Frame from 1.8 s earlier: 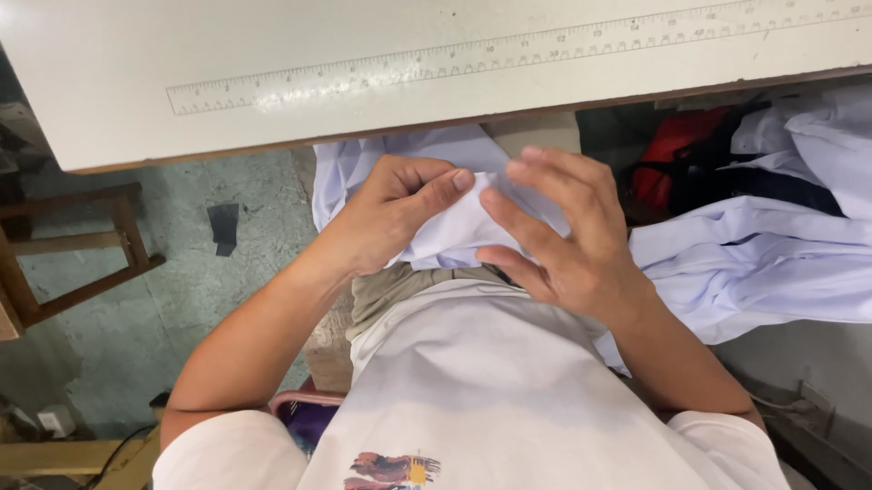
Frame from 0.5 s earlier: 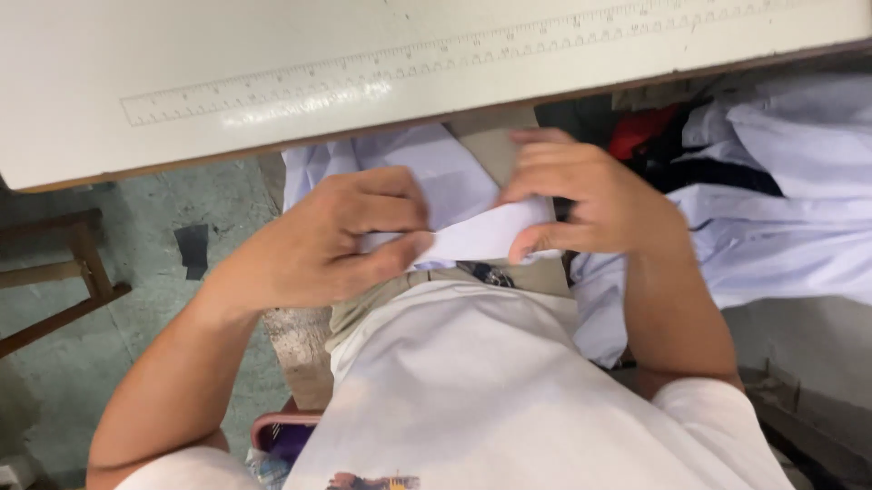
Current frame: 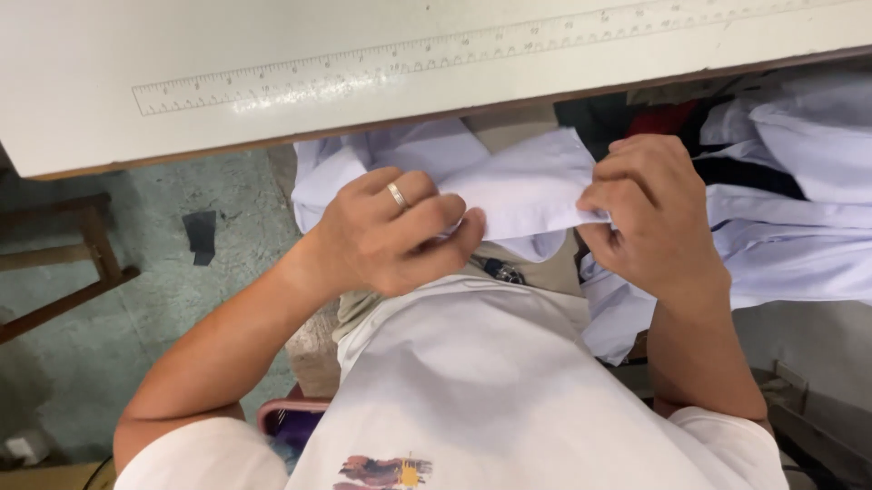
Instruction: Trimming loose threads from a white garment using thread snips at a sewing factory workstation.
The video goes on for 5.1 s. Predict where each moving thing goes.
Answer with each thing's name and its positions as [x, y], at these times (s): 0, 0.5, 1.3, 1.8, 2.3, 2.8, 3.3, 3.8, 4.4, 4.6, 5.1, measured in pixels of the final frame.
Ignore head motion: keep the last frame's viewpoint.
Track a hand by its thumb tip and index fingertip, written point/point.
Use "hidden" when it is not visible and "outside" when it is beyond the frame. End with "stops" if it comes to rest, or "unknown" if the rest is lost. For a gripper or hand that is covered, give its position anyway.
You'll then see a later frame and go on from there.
white garment: [456, 188] [449, 193] [409, 188] [439, 221] [393, 226] [398, 220] [400, 217] [428, 221] [433, 219] [449, 195] [441, 183]
left hand: [467, 203]/[457, 226] [455, 242]/[448, 262] [436, 247]/[431, 272] [412, 178]/[404, 200] [426, 168]/[379, 212] [439, 150]/[389, 203] [437, 227]/[445, 251] [411, 210]/[430, 221] [431, 146]/[434, 161] [431, 178]/[456, 184] [436, 224]/[435, 250]
right hand: [602, 185]/[595, 199] [488, 233]/[492, 232] [488, 220]/[483, 206] [471, 258]/[506, 182] [513, 149]/[527, 93] [470, 193]/[478, 174] [541, 170]/[511, 121] [491, 234]/[438, 172] [532, 157]/[543, 156] [574, 164]/[567, 189] [495, 218]/[498, 217]

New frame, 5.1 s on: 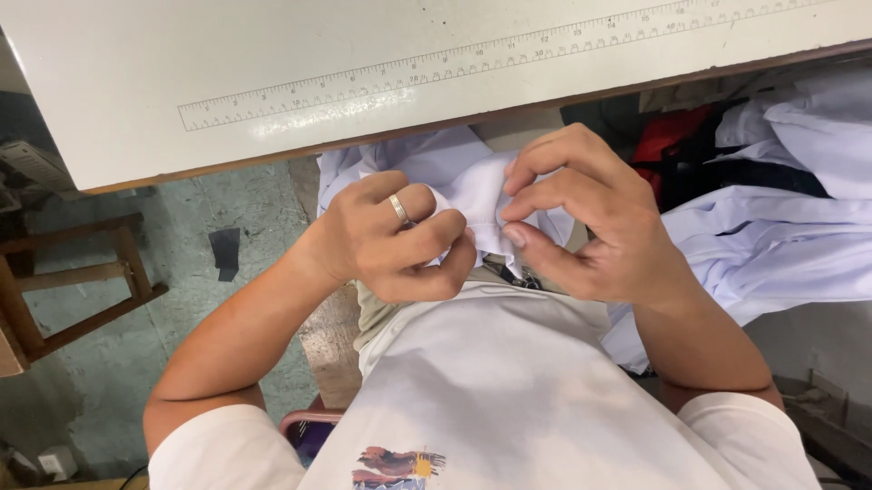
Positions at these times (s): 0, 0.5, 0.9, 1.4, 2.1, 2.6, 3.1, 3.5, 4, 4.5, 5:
white garment: [456, 188] [443, 179] [459, 218] [435, 227] [428, 231] [438, 224] [452, 172] [452, 176] [461, 230] [434, 228] [434, 225]
left hand: [452, 227]/[452, 252] [465, 229]/[464, 248] [456, 186]/[471, 157] [453, 181]/[443, 206] [461, 149]/[421, 202] [452, 190]/[470, 174] [485, 217]/[476, 231] [496, 235]/[480, 243] [457, 197]/[445, 211] [490, 154]/[497, 176] [484, 137]/[481, 178]
right hand: [509, 219]/[512, 218] [562, 227]/[555, 230] [480, 271]/[521, 143] [521, 126]/[537, 68] [528, 182]/[530, 184] [525, 176]/[526, 151] [539, 207]/[537, 191] [521, 204]/[527, 209] [587, 165]/[588, 162] [527, 165]/[550, 128] [520, 183]/[539, 167]

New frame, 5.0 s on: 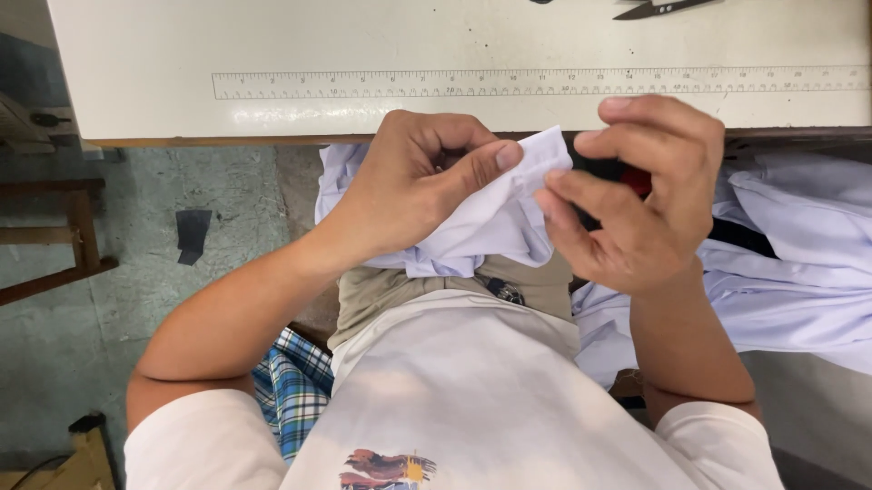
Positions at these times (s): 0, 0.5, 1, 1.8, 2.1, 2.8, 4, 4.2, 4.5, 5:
white garment: [456, 225] [466, 224] [453, 186] [454, 177] [453, 180] [464, 185] [475, 218] [472, 219] [440, 181] [436, 176]
black thread snips: [664, 8] [664, 8] [662, 1] [554, 122] [564, 117] outside stops
left hand: [517, 151]/[502, 188] [518, 142]/[511, 174] [459, 65]/[470, 98] [479, 68]/[493, 90] [481, 71]/[498, 92] [507, 78]/[504, 113] [507, 156]/[508, 149] [492, 151]/[491, 147] [513, 222]/[521, 220] [533, 197]/[532, 202]
right hand: [545, 196]/[560, 185] [580, 160]/[584, 163] [653, 14]/[662, 3] [530, 116]/[533, 115] [547, 113]/[549, 107] [530, 76]/[544, 88] [560, 122]/[518, 132] [541, 126]/[522, 131] [581, 128]/[531, 128] [557, 194]/[565, 190]

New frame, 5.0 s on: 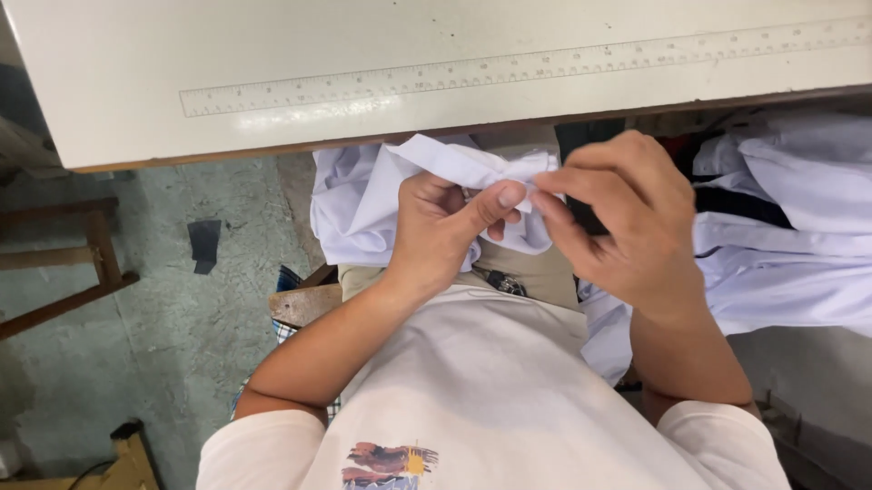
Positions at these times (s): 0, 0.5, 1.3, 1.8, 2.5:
white garment: [416, 177] [421, 187] [438, 188] [423, 219] [408, 213]
left hand: [515, 191]/[516, 195] [517, 204]/[520, 202] [471, 190]/[477, 204] [470, 205]/[477, 175] [481, 215]/[454, 158]
right hand: [542, 185]/[549, 181] [603, 201]/[612, 200] [604, 165]/[624, 146] [517, 187]/[498, 183] [495, 220]/[473, 181]

